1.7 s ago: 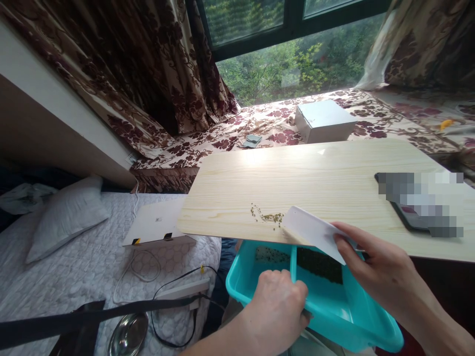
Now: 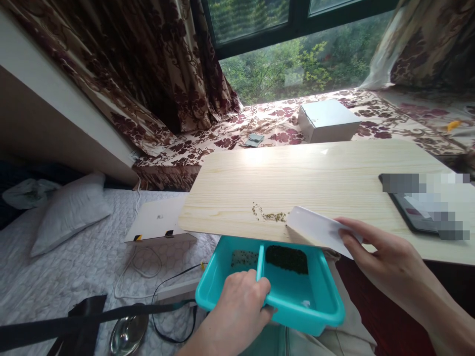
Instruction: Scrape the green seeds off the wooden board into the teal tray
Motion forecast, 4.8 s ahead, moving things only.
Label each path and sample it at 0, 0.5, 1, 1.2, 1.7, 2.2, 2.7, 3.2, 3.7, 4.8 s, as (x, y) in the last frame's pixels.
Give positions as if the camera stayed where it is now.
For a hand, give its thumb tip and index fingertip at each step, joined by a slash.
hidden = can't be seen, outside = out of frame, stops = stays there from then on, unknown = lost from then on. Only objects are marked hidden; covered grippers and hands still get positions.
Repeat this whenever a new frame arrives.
teal two-compartment tray: (269, 282) (281, 286) (267, 279) (257, 278) (290, 289) (282, 288) (250, 279) (248, 279) stops
white plastic scraper: (321, 230) (313, 231) (307, 237) (317, 239) (317, 229) (315, 224) (311, 221) (317, 227) (311, 227) (297, 228)
left hand: (266, 306)/(262, 302) (278, 308)/(271, 302) (264, 305)/(258, 299) (256, 301)/(251, 295) (288, 314)/(278, 304) (277, 313)/(269, 304) (248, 303)/(244, 298) (247, 302)/(242, 297) stops
right hand: (342, 230)/(330, 225) (335, 230)/(323, 226) (326, 236)/(315, 232) (340, 237)/(327, 230) (335, 228)/(326, 222) (337, 227)/(323, 220) (331, 221)/(319, 216) (339, 226)/(327, 221) (333, 227)/(322, 221) (316, 227)/(305, 223)

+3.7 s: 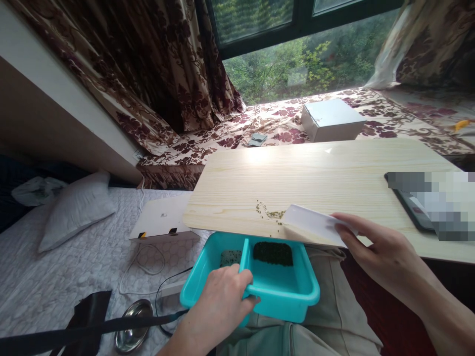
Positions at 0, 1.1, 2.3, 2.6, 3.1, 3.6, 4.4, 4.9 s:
teal two-compartment tray: (251, 276) (249, 274) (306, 290) (270, 281) (259, 277) stops
white plastic scraper: (317, 224) (302, 226) (298, 233) (310, 211) (309, 218) (320, 230) (310, 222) (309, 230)
left hand: (252, 298)/(247, 292) (249, 296)/(245, 293) (301, 314)/(291, 300) (268, 305)/(262, 300) (257, 300)/(254, 293) stops
right hand: (339, 224)/(328, 219) (322, 225)/(310, 221) (321, 228)/(308, 224) (331, 211)/(319, 207) (332, 219)/(318, 216) (343, 228)/(331, 224) (333, 223)/(319, 219) (332, 228)/(319, 224)

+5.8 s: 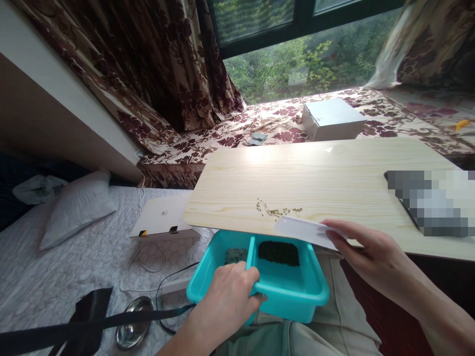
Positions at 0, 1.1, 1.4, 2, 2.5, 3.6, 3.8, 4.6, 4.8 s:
teal two-compartment tray: (258, 274) (276, 279) (286, 282) (270, 277) (268, 276) (265, 275) (264, 274) (277, 277) (277, 277)
white plastic scraper: (306, 232) (320, 214) (318, 213) (308, 217) (316, 219) (300, 220) (307, 221) (303, 220) (298, 223)
green seeds: (275, 212) (273, 212) (272, 212) (268, 211) (272, 211) (266, 210) (268, 211) (266, 210) (264, 208)
left hand: (256, 295)/(252, 290) (272, 301)/(267, 298) (280, 307)/(274, 299) (267, 301)/(261, 296) (265, 298)/(260, 295) (264, 297)/(257, 293) (263, 296)/(257, 292) (275, 299)/(267, 294) (275, 298)/(267, 294)
right hand: (330, 228)/(318, 225) (342, 213)/(331, 207) (339, 212)/(327, 205) (330, 217)/(319, 213) (339, 221)/(327, 216) (323, 219)/(311, 215) (327, 219)/(316, 216) (322, 217)/(310, 213) (317, 222)/(305, 218)

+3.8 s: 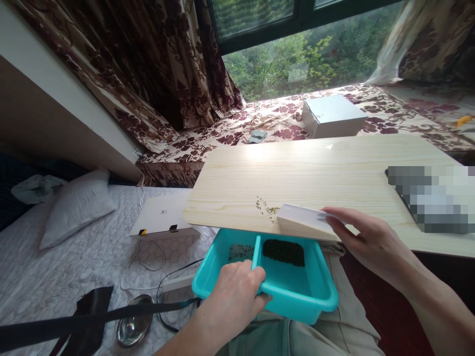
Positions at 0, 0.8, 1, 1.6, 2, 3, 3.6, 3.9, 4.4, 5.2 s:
teal two-compartment tray: (264, 272) (278, 275) (277, 274) (276, 273) (276, 273) (267, 271) (255, 271) (261, 273) (265, 265) (264, 269)
white plastic scraper: (307, 219) (304, 218) (298, 221) (307, 216) (307, 215) (294, 221) (321, 206) (328, 207) (342, 206) (335, 220)
left hand: (263, 294)/(257, 290) (276, 297)/(267, 291) (275, 296)/(267, 292) (274, 294)/(267, 291) (274, 294)/(267, 290) (263, 293)/(257, 289) (253, 292)/(251, 284) (258, 296)/(256, 287) (260, 288)/(260, 284) (259, 282)/(259, 279)
right hand: (328, 217)/(317, 214) (323, 215)/(311, 210) (318, 219)/(306, 215) (327, 215)/(317, 209) (325, 213)/(314, 208) (314, 218)/(303, 214) (343, 208)/(333, 202) (346, 205)/(336, 198) (362, 202)/(354, 194) (354, 211)/(347, 206)

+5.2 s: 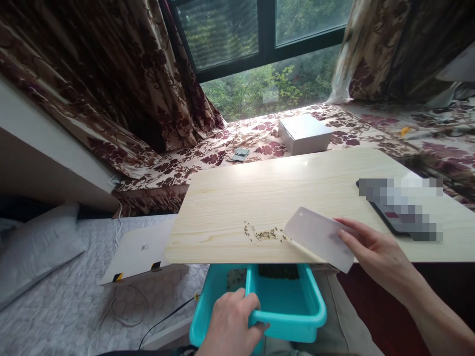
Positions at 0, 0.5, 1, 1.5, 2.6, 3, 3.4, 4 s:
white plastic scraper: (320, 238) (321, 240) (330, 237) (324, 242) (305, 231) (301, 234) (305, 241) (304, 240)
right hand: (334, 229)/(328, 222) (336, 230)/(331, 223) (345, 228)/(340, 221) (339, 233)/(333, 226) (317, 221)/(311, 214) (312, 223)/(306, 217) (315, 229)/(309, 222) (315, 226)/(308, 220)

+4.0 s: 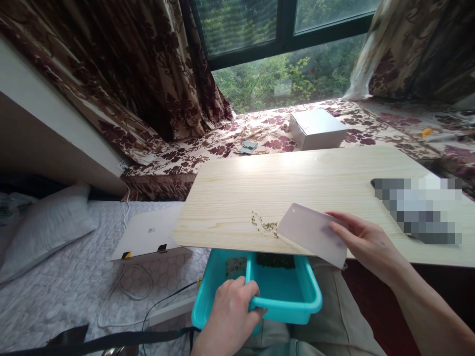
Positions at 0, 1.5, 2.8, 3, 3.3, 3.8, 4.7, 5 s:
right hand: (326, 221)/(318, 215) (325, 224)/(318, 217) (324, 229)/(316, 222) (324, 229)/(316, 222) (320, 224)/(312, 218) (322, 222)/(313, 216) (322, 227)/(312, 221) (319, 228)/(308, 220)

